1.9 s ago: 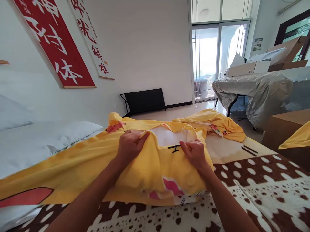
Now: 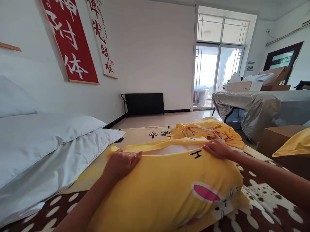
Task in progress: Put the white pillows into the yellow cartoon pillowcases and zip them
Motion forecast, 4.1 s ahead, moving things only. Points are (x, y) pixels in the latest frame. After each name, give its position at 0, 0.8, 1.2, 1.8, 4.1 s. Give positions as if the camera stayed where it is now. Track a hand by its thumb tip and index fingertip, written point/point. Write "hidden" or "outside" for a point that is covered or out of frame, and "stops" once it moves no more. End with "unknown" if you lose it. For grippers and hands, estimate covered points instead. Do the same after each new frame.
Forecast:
yellow cartoon pillowcase with white pillow inside: (167, 184) (161, 148) (158, 152) (162, 164) (164, 158)
left hand: (143, 155)/(133, 167) (137, 172)/(136, 175) (134, 183)/(136, 180) (89, 160)/(79, 129) (96, 122)/(94, 125)
right hand: (203, 149)/(209, 155) (212, 173)/(215, 172) (219, 164)/(215, 160) (251, 129)/(245, 122) (228, 115)/(227, 114)

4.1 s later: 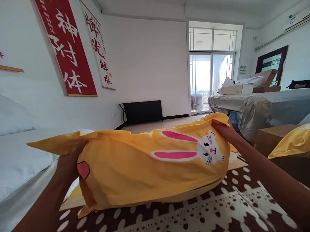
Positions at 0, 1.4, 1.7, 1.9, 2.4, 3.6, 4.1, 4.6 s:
yellow cartoon pillowcase with white pillow inside: (150, 168) hidden (157, 170) (157, 168) (148, 168) (126, 175) (126, 164) (153, 111)

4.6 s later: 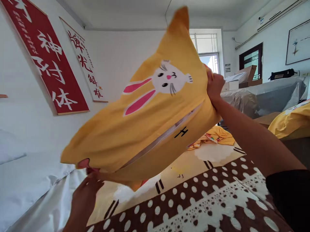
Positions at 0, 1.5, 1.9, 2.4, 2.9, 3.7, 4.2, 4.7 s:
yellow cartoon pillowcase with white pillow inside: (150, 119) (151, 148) (150, 158) (151, 148) (148, 152) (147, 146) (147, 152) (146, 152)
left hand: (103, 161)/(108, 162) (137, 130)/(140, 133) (172, 122)/(148, 98) (164, 116)/(154, 121) (150, 108)/(150, 115) (156, 126)/(149, 118) (155, 129)/(155, 122) (156, 124)/(152, 120)
right hand: (209, 72)/(205, 83) (164, 105)/(167, 106) (171, 91)/(175, 103) (177, 91)/(180, 105) (160, 128)/(166, 117) (171, 118)/(172, 112) (182, 117)/(184, 121) (184, 133)/(183, 136)

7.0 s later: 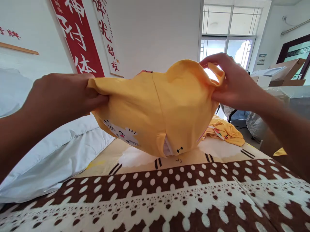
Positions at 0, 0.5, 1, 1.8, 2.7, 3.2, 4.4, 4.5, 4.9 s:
yellow cartoon pillowcase with white pillow inside: (155, 113) (158, 111) (158, 116) (163, 119) (157, 114) (161, 119) (161, 121) (161, 122) (161, 124)
left hand: (104, 95)/(90, 96) (94, 84)/(101, 84) (112, 85)/(112, 89) (157, 101)/(158, 102) (182, 96)/(178, 62) (191, 94)/(176, 91) (187, 92)/(184, 89) (185, 94)/(181, 95) (183, 98)/(179, 91)
right hand: (210, 90)/(201, 69) (215, 86)/(208, 85) (198, 114)/(195, 109) (202, 90)/(200, 93) (209, 71)/(206, 80) (200, 96)/(202, 87) (186, 105)/(190, 98) (184, 107)/(188, 99) (187, 96)/(185, 97)

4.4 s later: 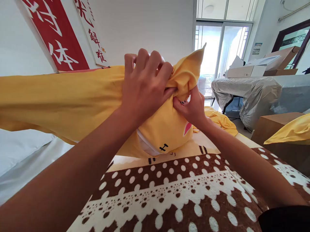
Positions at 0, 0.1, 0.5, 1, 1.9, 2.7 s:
yellow cartoon pillowcase with white pillow inside: (145, 116) (146, 118) (145, 119) (137, 120) (135, 124) (130, 122)
left hand: (173, 81)/(170, 77) (171, 83)/(168, 85) (169, 89)/(165, 80) (167, 83)/(168, 78) (181, 90)/(172, 82) (178, 89)/(187, 84)
right hand: (174, 97)/(178, 88) (172, 99)/(176, 89) (174, 86)/(173, 88) (176, 91)/(177, 95) (183, 96)/(183, 97) (189, 86)/(155, 42)

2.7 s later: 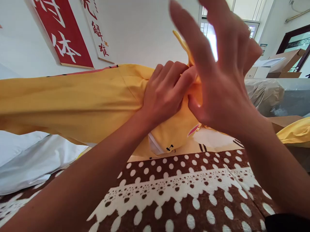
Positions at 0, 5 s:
yellow cartoon pillowcase with white pillow inside: (138, 113) (46, 96)
right hand: (197, 79)/(169, 33) (201, 112)/(200, 110)

